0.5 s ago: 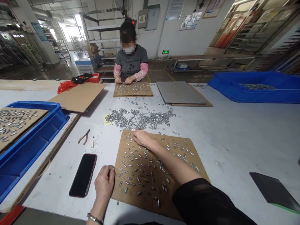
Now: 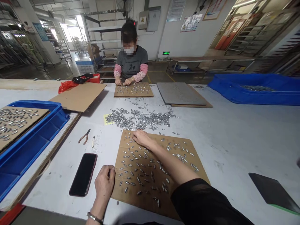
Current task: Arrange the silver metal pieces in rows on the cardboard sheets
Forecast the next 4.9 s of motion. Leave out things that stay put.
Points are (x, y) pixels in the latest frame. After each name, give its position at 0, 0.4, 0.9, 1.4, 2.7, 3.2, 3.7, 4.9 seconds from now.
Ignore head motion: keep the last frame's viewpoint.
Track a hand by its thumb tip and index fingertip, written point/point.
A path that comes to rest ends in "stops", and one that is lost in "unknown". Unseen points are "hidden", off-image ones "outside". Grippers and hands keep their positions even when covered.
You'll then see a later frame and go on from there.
right hand: (135, 138)/(134, 140) (135, 138)/(134, 140) (138, 145)/(139, 148) (137, 139)/(137, 142) (157, 138)/(157, 143) (148, 137)/(148, 139) (139, 134)/(140, 136) (140, 141)/(142, 144)

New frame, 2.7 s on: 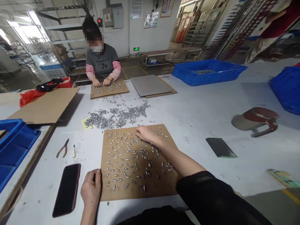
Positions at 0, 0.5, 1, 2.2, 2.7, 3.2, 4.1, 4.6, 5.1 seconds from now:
right hand: (136, 133)/(138, 136) (129, 133)/(130, 135) (121, 133)/(122, 135) (123, 140)/(125, 142) (140, 131)/(140, 133) (137, 136)/(138, 138) (135, 139)/(136, 141) (134, 141)/(135, 143) (138, 136)/(140, 140)

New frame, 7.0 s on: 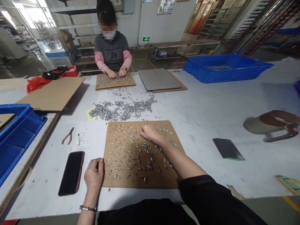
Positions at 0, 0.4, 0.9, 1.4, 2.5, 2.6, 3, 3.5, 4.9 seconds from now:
right hand: (142, 131)/(143, 135) (132, 144)/(133, 145) (136, 142)/(137, 145) (139, 154)/(139, 158) (143, 152)/(145, 156) (141, 148)/(143, 151) (143, 153)/(143, 154) (141, 160)/(140, 163) (145, 151)/(143, 153)

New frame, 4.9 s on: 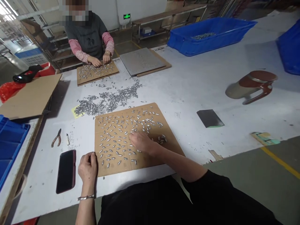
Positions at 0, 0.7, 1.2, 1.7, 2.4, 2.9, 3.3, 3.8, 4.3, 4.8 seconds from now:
silver metal piece: (135, 162) (135, 162) (135, 162) (135, 162) (135, 162) (135, 162) (135, 162) (128, 158) hidden hidden
right hand: (134, 138)/(132, 140) (132, 136)/(133, 140) (143, 150)/(144, 152) (140, 146)/(142, 147) (137, 149)/(138, 150) (136, 150)/(138, 151) (138, 153)/(139, 155) (132, 158)/(133, 159) (137, 158)/(137, 160) (145, 142)/(147, 144)

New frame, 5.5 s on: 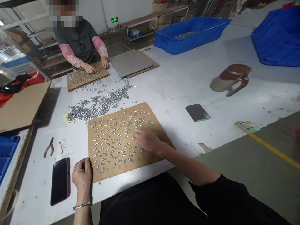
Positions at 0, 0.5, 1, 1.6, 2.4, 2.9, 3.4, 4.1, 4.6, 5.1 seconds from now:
right hand: (136, 138)/(137, 140) (139, 141)/(138, 143) (132, 131)/(134, 132) (130, 131)/(131, 135) (132, 132)/(135, 135) (131, 138)/(133, 140) (126, 133)/(128, 133) (131, 126)/(132, 128) (132, 129)/(133, 131) (123, 131)/(125, 133)

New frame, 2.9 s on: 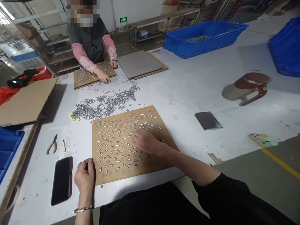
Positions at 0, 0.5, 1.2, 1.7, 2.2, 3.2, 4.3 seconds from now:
right hand: (136, 141)/(138, 143) (131, 136)/(132, 136) (137, 129)/(138, 131) (137, 132)/(138, 133) (128, 134)/(130, 135) (125, 115)/(126, 117) (129, 125)/(131, 127)

